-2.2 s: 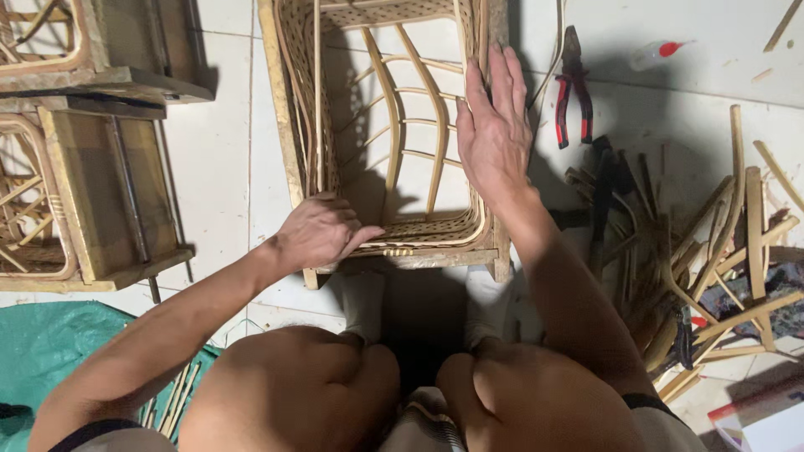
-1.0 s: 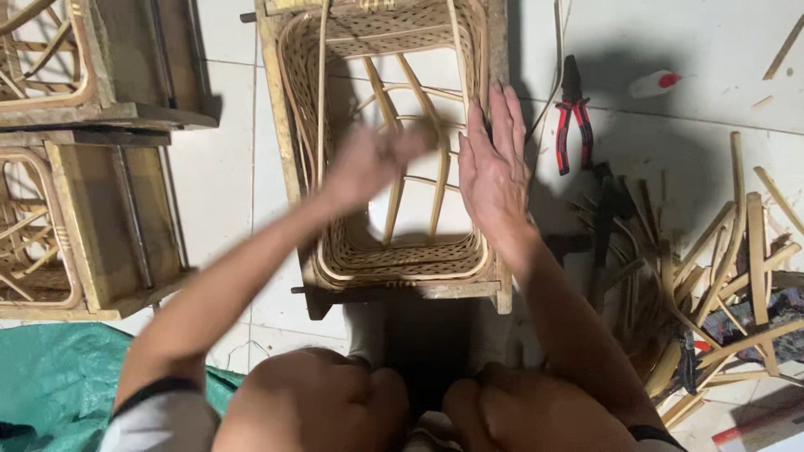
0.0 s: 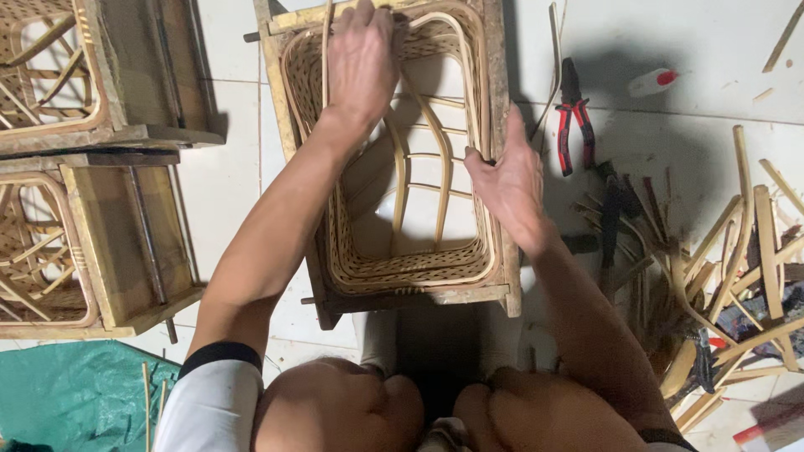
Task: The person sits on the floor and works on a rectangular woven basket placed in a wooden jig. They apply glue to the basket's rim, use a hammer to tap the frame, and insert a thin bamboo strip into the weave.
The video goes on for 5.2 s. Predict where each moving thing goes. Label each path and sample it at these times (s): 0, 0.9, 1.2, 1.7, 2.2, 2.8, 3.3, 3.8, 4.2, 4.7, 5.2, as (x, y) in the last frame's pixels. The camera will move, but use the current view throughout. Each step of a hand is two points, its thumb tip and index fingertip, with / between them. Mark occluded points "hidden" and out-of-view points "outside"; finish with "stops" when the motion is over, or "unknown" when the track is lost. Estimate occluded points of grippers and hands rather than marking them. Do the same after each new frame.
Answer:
left hand: (385, 35)/(382, 33) (382, 47)/(393, 31) (407, 48)/(399, 4) (446, 51)/(397, 25) (398, 118)/(384, 118) (390, 269)/(364, 285) (391, 273)/(362, 290) (348, 120)/(306, 78) (318, 127)/(287, 82) (324, 111)/(261, 86) (330, 121)/(260, 96)
right hand: (474, 154)/(518, 106) (463, 49)/(507, 12) (467, 59)/(485, 42) (459, 52)/(482, 33) (476, 96)/(485, 82) (487, 290)/(498, 286) (491, 292)/(492, 279) (407, 302)/(349, 269) (415, 293)/(362, 275) (339, 104)/(325, 76) (342, 13)/outside

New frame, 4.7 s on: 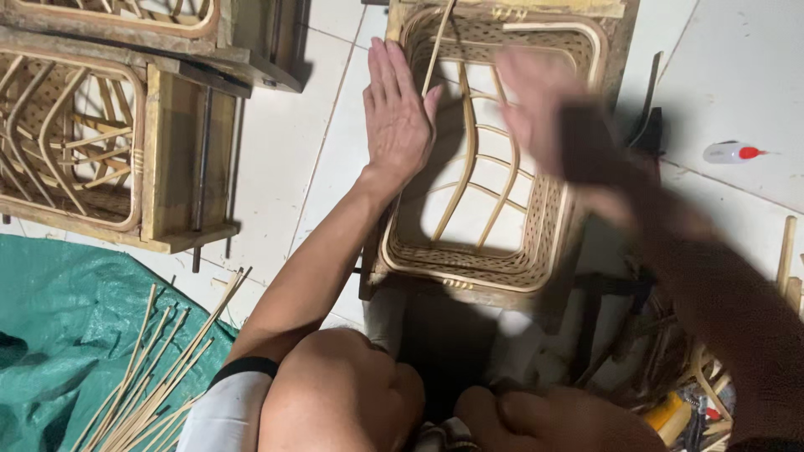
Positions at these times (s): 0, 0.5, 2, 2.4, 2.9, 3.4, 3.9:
left hand: (436, 89)/(388, 43) (440, 100)/(387, 53) (417, 73)/(396, 42) stops
right hand: (490, 90)/(487, 58) (503, 3)/outside unknown

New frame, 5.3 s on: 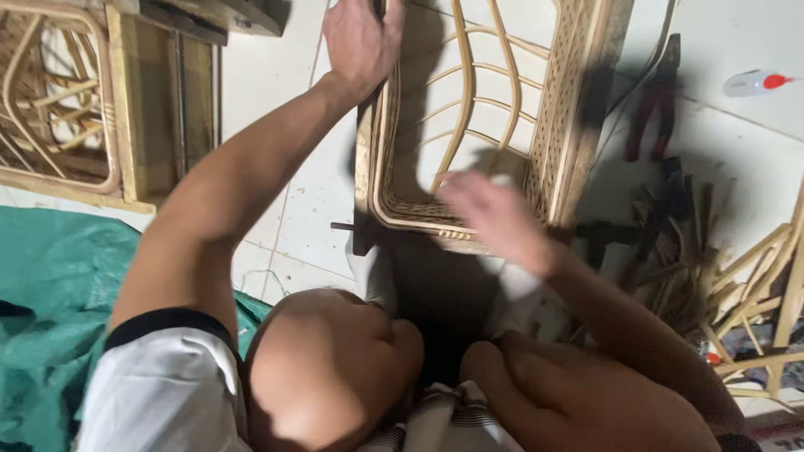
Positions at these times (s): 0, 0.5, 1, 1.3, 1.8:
left hand: outside/(377, 3) (391, 5)/outside outside outside (413, 1)/outside
right hand: (449, 201)/(442, 188) (425, 210)/(443, 212) outside outside outside

